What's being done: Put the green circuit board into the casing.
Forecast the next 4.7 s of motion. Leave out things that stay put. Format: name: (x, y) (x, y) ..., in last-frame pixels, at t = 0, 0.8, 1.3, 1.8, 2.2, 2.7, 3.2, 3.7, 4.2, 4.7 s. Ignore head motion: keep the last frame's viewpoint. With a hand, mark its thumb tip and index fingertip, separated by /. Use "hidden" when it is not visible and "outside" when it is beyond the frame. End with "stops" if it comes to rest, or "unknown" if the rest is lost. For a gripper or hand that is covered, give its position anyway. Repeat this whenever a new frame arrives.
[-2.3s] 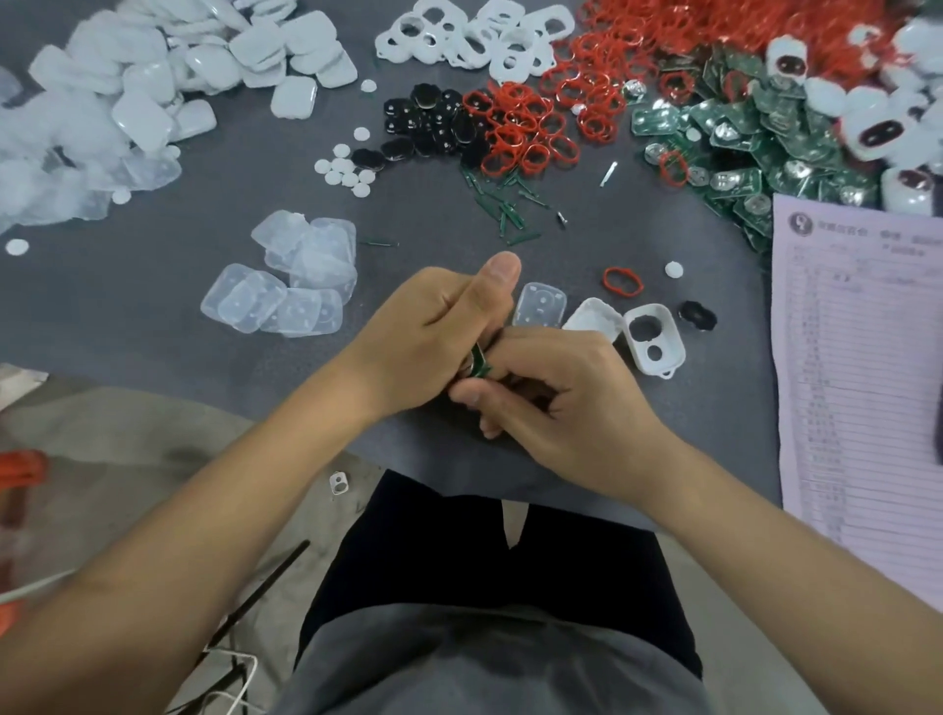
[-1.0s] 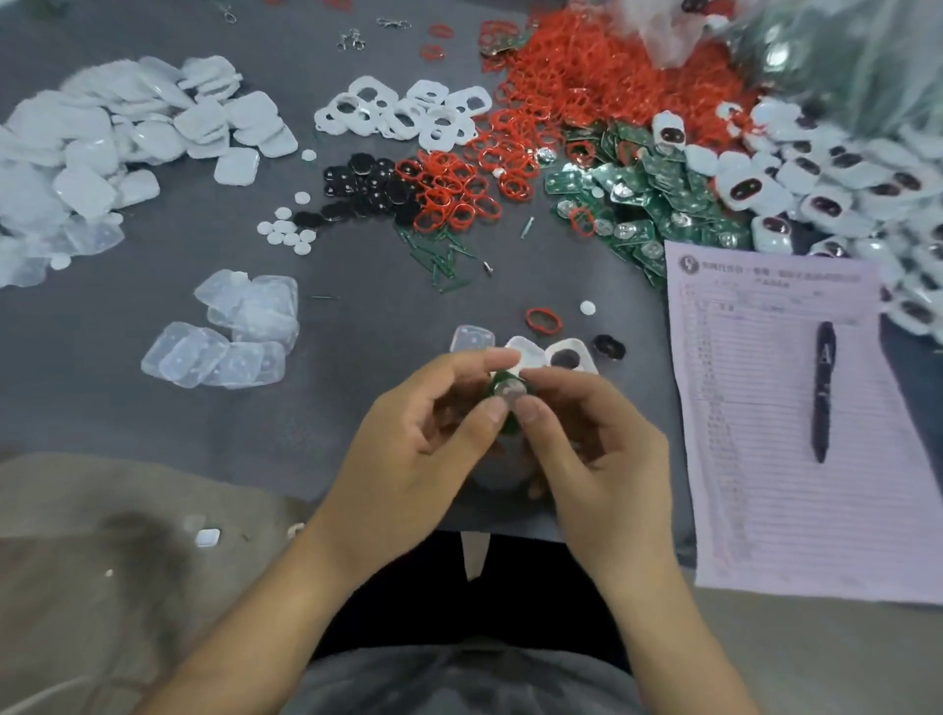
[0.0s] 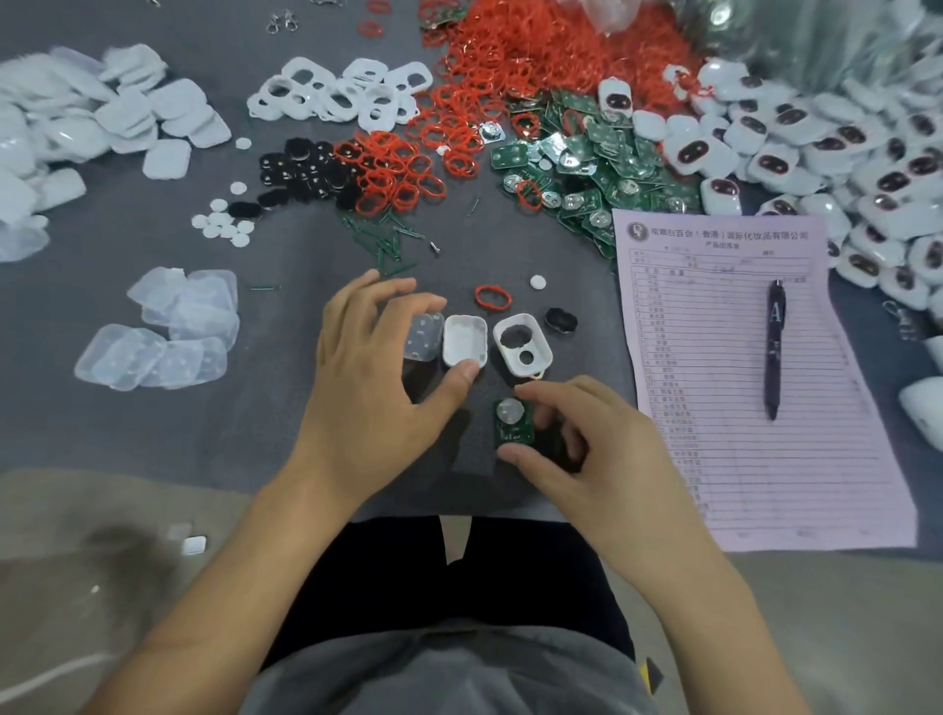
white casing front with holes: (522, 346) (522, 346) (544, 356) (473, 324) (495, 364) stops
red oval ring: (492, 298) (485, 300) (625, 306) (573, 371) (565, 387) (561, 389) (565, 374) (560, 380) (551, 404) (551, 404)
left hand: (466, 361)/(435, 309) (457, 344)/(453, 313) (585, 349)/(538, 328) (443, 339)/(449, 345) (491, 350)/(469, 376) (491, 365)/(508, 337) (487, 369)/(503, 348) (481, 367)/(509, 347) stops
right hand: (503, 451)/(514, 395) (487, 280)/(491, 285) (610, 302)/(613, 303) (564, 407)/(557, 397) (579, 414)/(568, 391) (574, 409)/(565, 389) (586, 392)/(582, 364) (580, 382)/(567, 367) (588, 403)/(570, 379) (643, 388)/(647, 362)

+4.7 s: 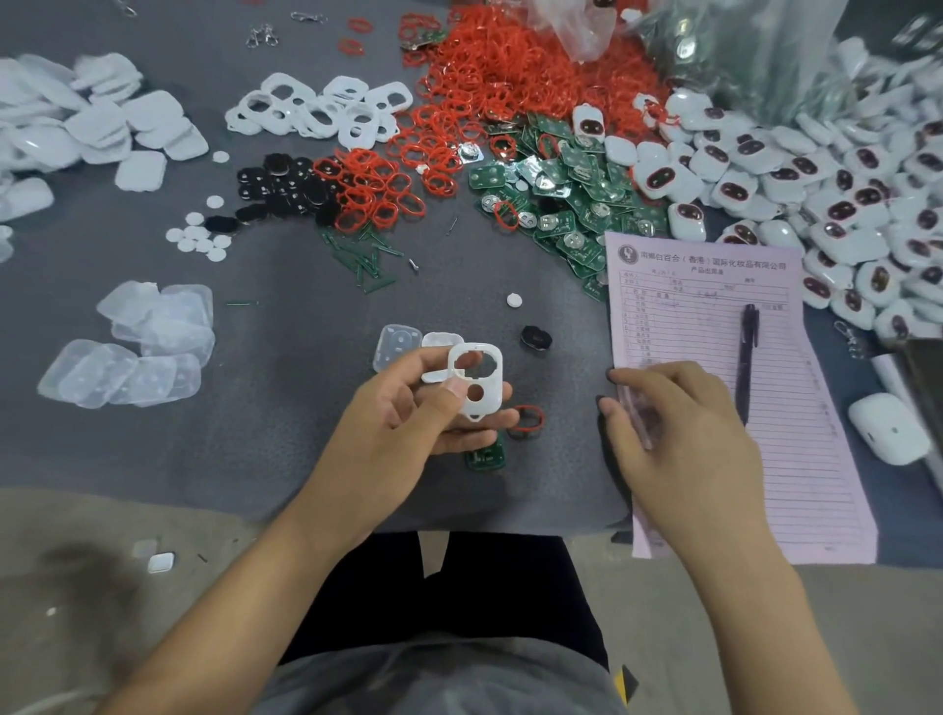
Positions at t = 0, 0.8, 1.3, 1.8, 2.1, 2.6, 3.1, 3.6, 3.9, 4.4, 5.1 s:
white casing front with holes: (474, 380) (478, 380) (484, 389) (483, 392) (488, 398) (494, 420) (484, 393) (491, 398) stops
red oval ring: (526, 420) (506, 365) (488, 376) (489, 377) (493, 381) (501, 401) (491, 378) (499, 384) stops
left hand: (459, 380)/(484, 362) (466, 383)/(481, 384) (468, 396)/(494, 379) (465, 397)/(500, 375) (465, 400)/(509, 374) (476, 393)/(520, 402) (467, 370)/(507, 369) (474, 383)/(519, 367) (475, 382)/(517, 371) (477, 381)/(523, 365) (474, 379)/(510, 389)
right hand: (614, 404)/(619, 378) (509, 379)/(514, 356) (492, 383)/(495, 356) (488, 390)/(487, 361) (479, 397)/(499, 369) (478, 428)/(508, 393) (497, 396)/(504, 362) (503, 406)/(510, 373) (507, 409)/(520, 378) stops

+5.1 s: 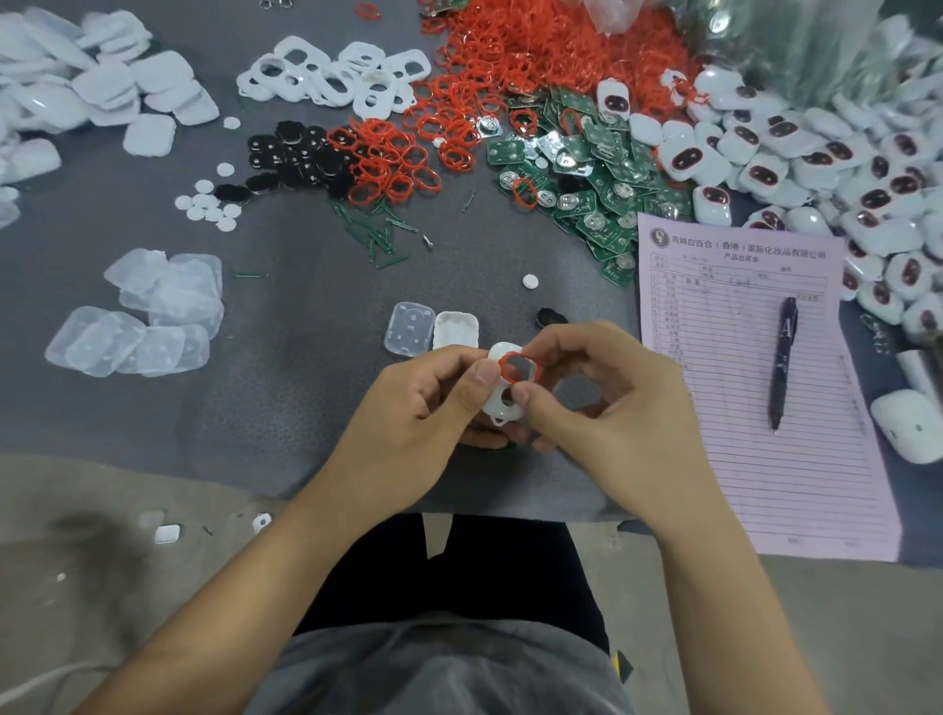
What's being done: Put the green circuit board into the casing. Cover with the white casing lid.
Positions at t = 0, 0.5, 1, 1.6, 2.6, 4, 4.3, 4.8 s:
red oval ring: (517, 367) (515, 372) (507, 374) (498, 361) (490, 359) (507, 362) (510, 368) (506, 371)
left hand: (489, 359)/(526, 370) (486, 362)/(514, 382) (479, 362)/(514, 386) (478, 361)/(517, 369) (478, 362)/(506, 384) (491, 363)/(500, 398) stops
right hand: (524, 392)/(530, 357) (516, 396)/(521, 364) (502, 395)/(511, 365) (524, 362)/(504, 337) (504, 364)/(497, 337) (518, 375)/(508, 350) (536, 372)/(516, 395) (521, 367)/(503, 384)

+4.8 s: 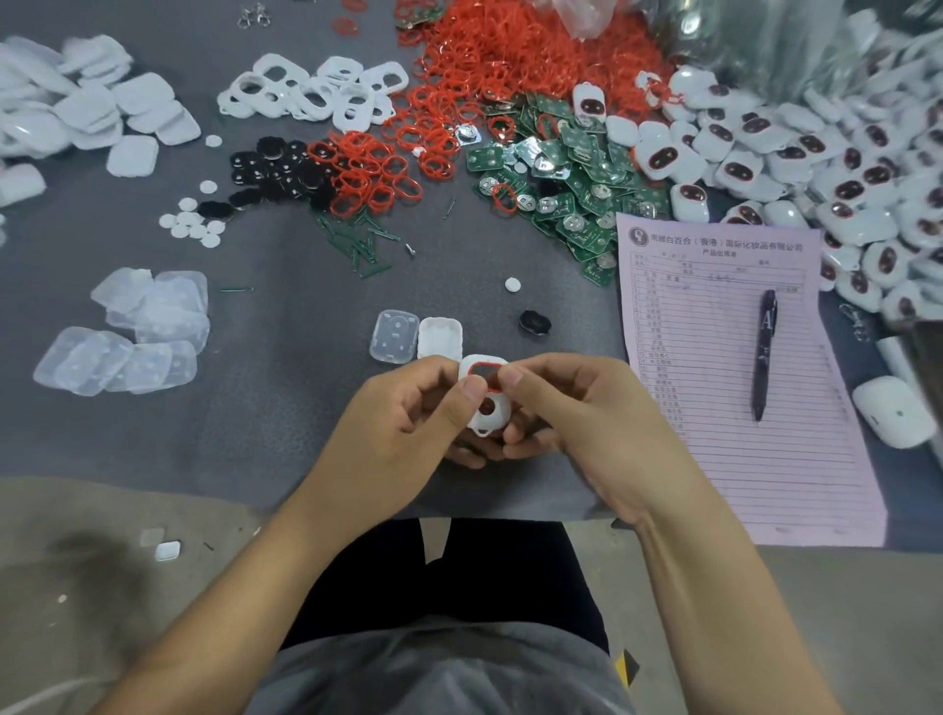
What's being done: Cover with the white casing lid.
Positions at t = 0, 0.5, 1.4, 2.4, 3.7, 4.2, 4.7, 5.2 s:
white casing front with holes: (485, 394) (462, 355) (411, 338) (389, 291) (449, 287) (444, 276) (453, 266) (463, 256)
red oval ring: (488, 374) (458, 340) (405, 327) (393, 279) hidden hidden (455, 252) (466, 244)
black oval lens: (535, 321) hidden hidden (449, 269) (448, 275) (445, 267) (454, 251) (466, 243)
left hand: (476, 380)/(488, 404) (461, 363)/(474, 332) (444, 346)/(435, 307) (427, 285)/(425, 262) (426, 295)/(456, 260) (434, 289)/(440, 254) (420, 293)/(433, 252) (429, 283)/(432, 250)
right hand: (503, 370)/(486, 387) (516, 274)/(521, 271) (524, 307)/(517, 309) (459, 284)/(464, 245) (462, 272)/(467, 252) (460, 275)/(483, 283) (470, 278)/(455, 265) (478, 270)/(469, 262)

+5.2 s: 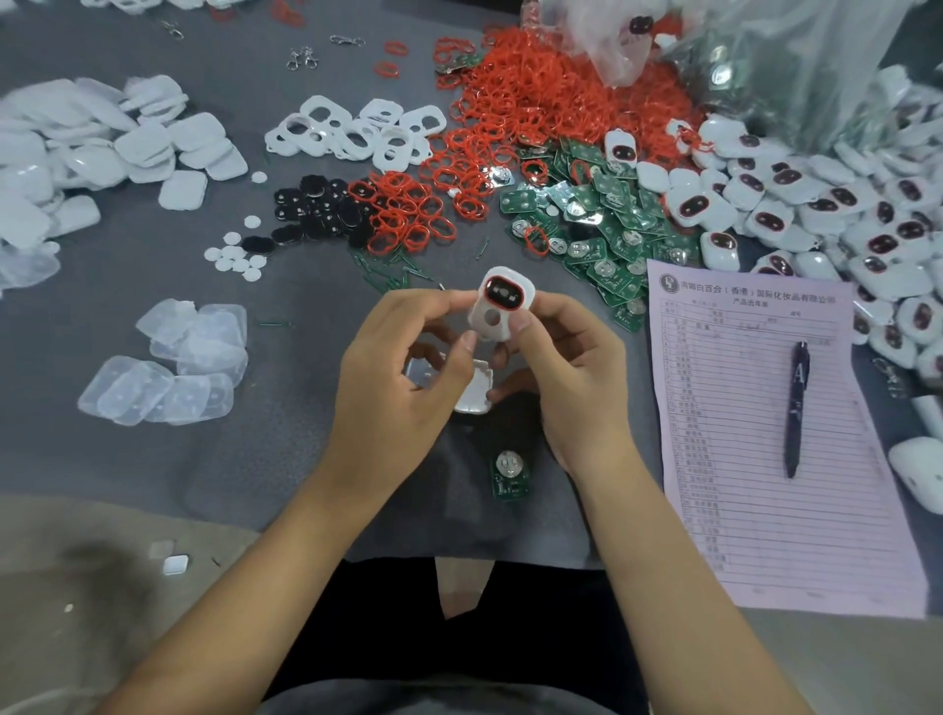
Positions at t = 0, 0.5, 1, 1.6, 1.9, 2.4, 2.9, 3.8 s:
white casing front with holes: (500, 304) (458, 324) (474, 335) (447, 322) (458, 311) (453, 315) (474, 326) (459, 313)
black oval lens: (504, 292) (457, 313) (473, 329) (442, 308) (451, 301) (439, 308) (461, 321) (443, 308)
small white round button: hidden hidden hidden (534, 335) (536, 331) (540, 325) (531, 333) (513, 329)
left hand: (465, 329)/(470, 297) (439, 317)/(456, 303) (471, 336)/(478, 322) (436, 314)/(447, 292) (444, 328)/(445, 284) (446, 319)/(451, 309) (463, 332)/(474, 331) (437, 313)/(458, 316)
right hand: (514, 317)/(505, 309) (496, 324)/(501, 307) (501, 321)/(493, 317) (535, 353)/(534, 324) (534, 333)/(536, 330) (543, 333)/(541, 314) (520, 343)/(525, 334) (518, 335)/(515, 335)

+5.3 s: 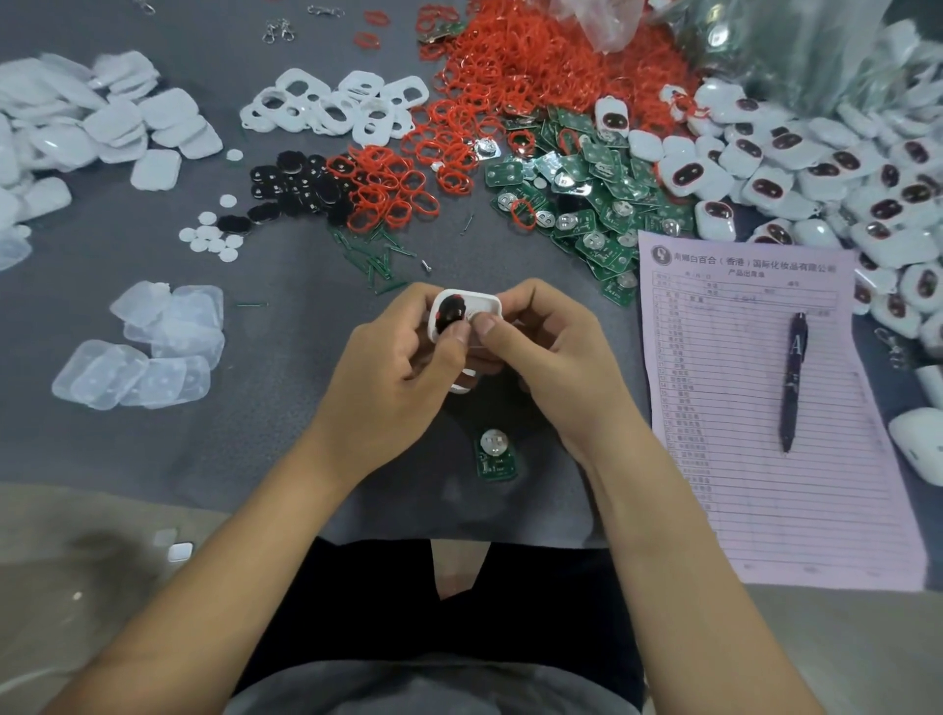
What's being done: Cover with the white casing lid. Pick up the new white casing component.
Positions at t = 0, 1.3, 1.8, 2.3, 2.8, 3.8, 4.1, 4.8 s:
green circuit board: (495, 454) (496, 452) (525, 311) hidden hidden hidden hidden hidden
white casing front with holes: (466, 315) (415, 293) (396, 286) (344, 263) (374, 262) (429, 284) stops
black oval lens: (449, 311) (400, 286) (380, 281) (325, 261) (359, 266) (412, 280) (426, 287) (411, 286)
small white round button: (480, 320) (433, 298) (414, 289) (359, 264) (390, 263) hidden hidden hidden
translucent plastic insert: (416, 370) (416, 370) (416, 370) (405, 361) (482, 281) (439, 284) (434, 289) (424, 290)
left hand: (462, 320)/(480, 308) (420, 291)/(439, 304) (399, 283)/(418, 297) (337, 261)/(366, 266) (334, 267)/(410, 276) (389, 282)/(445, 277) (402, 281)/(454, 284) (412, 290)/(435, 264)
right hand: (478, 321)/(484, 328) (492, 467)/(490, 428) (510, 308)/(511, 275) (410, 349)/(424, 334) (505, 270)/(509, 258) (455, 285)/(454, 267) (451, 282)/(446, 275) (447, 282)/(475, 241)

